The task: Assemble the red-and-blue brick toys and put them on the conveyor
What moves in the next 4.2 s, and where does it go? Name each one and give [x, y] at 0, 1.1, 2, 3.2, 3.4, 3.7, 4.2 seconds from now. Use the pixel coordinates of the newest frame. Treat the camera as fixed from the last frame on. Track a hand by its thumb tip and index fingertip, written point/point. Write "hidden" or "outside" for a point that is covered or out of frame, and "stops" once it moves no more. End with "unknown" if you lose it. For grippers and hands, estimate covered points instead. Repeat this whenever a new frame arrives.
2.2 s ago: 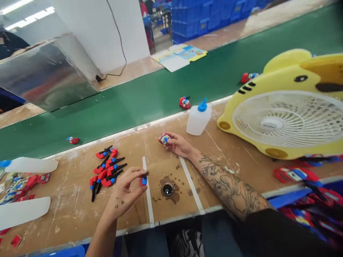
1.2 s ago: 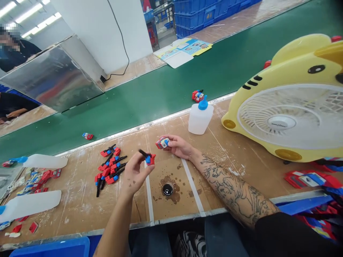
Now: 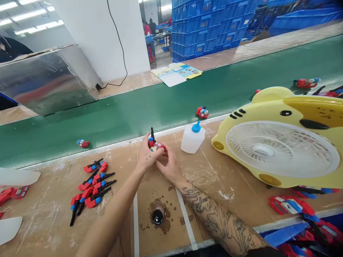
red-and-blue toy piece with black rod: [152, 140] [128, 132] [128, 132] hidden hidden hidden hidden
red-and-blue brick toy body: [158, 148] [126, 137] [126, 137] hidden hidden hidden hidden
red-and-blue toy piece with black rod: hidden hidden [30, 209] [139, 200] [129, 178] [135, 173] [140, 161]
red-and-blue brick toy body: [83, 143] [83, 143] [87, 147] [154, 169] [152, 170] [148, 172] [148, 167]
right hand: [157, 160]/[162, 145] [157, 159]/[160, 152] [91, 153]/[89, 148] [158, 170]/[153, 160] [156, 172]/[151, 162] [149, 180]/[146, 164] [149, 174]/[148, 158]

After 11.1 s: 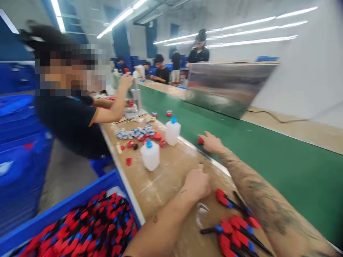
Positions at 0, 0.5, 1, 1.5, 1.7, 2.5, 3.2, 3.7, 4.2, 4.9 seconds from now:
red-and-blue brick toy body: [201, 141] [253, 179] outside hidden hidden hidden hidden hidden outside hidden
left hand: [215, 184]/[210, 181] [204, 180]/[202, 176] [289, 244]/[281, 223] unknown

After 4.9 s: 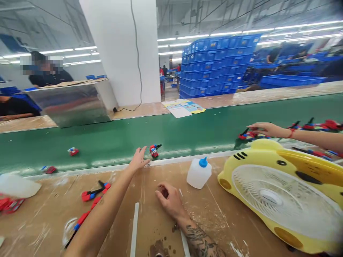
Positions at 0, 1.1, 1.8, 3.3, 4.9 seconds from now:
red-and-blue toy piece with black rod: hidden [125, 225] [101, 212] outside hidden
red-and-blue brick toy body: [49, 170] [46, 173] [63, 207] [159, 190] hidden
left hand: [149, 160]/[146, 148] [78, 244]/[82, 220] [65, 234]/[78, 229] outside unknown
right hand: [157, 192]/[157, 188] [57, 174]/[59, 164] [68, 208]/[70, 197] [160, 196]/[158, 185] unknown

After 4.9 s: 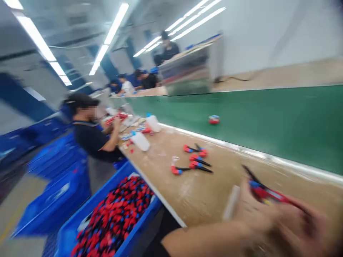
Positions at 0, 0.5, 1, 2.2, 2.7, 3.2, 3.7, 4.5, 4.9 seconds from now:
red-and-blue toy piece with black rod: hidden hidden [292, 139] outside stops
red-and-blue toy piece with black rod: [178, 171] [178, 171] [178, 171] [172, 167] [166, 163] [218, 197] outside [259, 182] [266, 187]
red-and-blue brick toy body: [214, 119] [214, 119] [214, 119] [243, 125] [258, 139] [288, 188] [286, 195] [271, 194] [268, 199]

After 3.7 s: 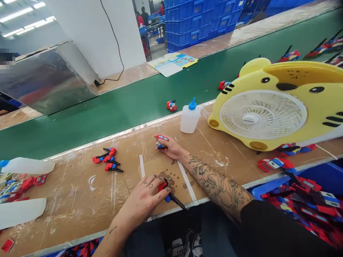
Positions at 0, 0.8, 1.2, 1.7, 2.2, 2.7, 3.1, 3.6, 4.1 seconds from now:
red-and-blue toy piece with black rod: [167, 194] [136, 150] [142, 149] [147, 150] [148, 149] [153, 145] [153, 138] [132, 143] [122, 158]
red-and-blue brick toy body: [161, 141] [157, 147] [158, 150] [158, 151] [157, 154] [154, 156] [154, 152] [135, 161] [114, 183]
left hand: [160, 194]/[170, 190] [139, 155]/[134, 148] [145, 154]/[139, 146] [150, 155]/[145, 146] [151, 154]/[147, 146] [157, 154]/[150, 142] [158, 148]/[149, 134] [145, 155]/[130, 141] [99, 176]/[120, 148]
right hand: [158, 140]/[155, 136] [157, 143]/[153, 141] [155, 142]/[152, 145] [154, 143]/[151, 147] [153, 145]/[150, 149] [153, 146]/[151, 151] [156, 141]/[153, 150] [160, 135]/[151, 144] [160, 136]/[152, 144]

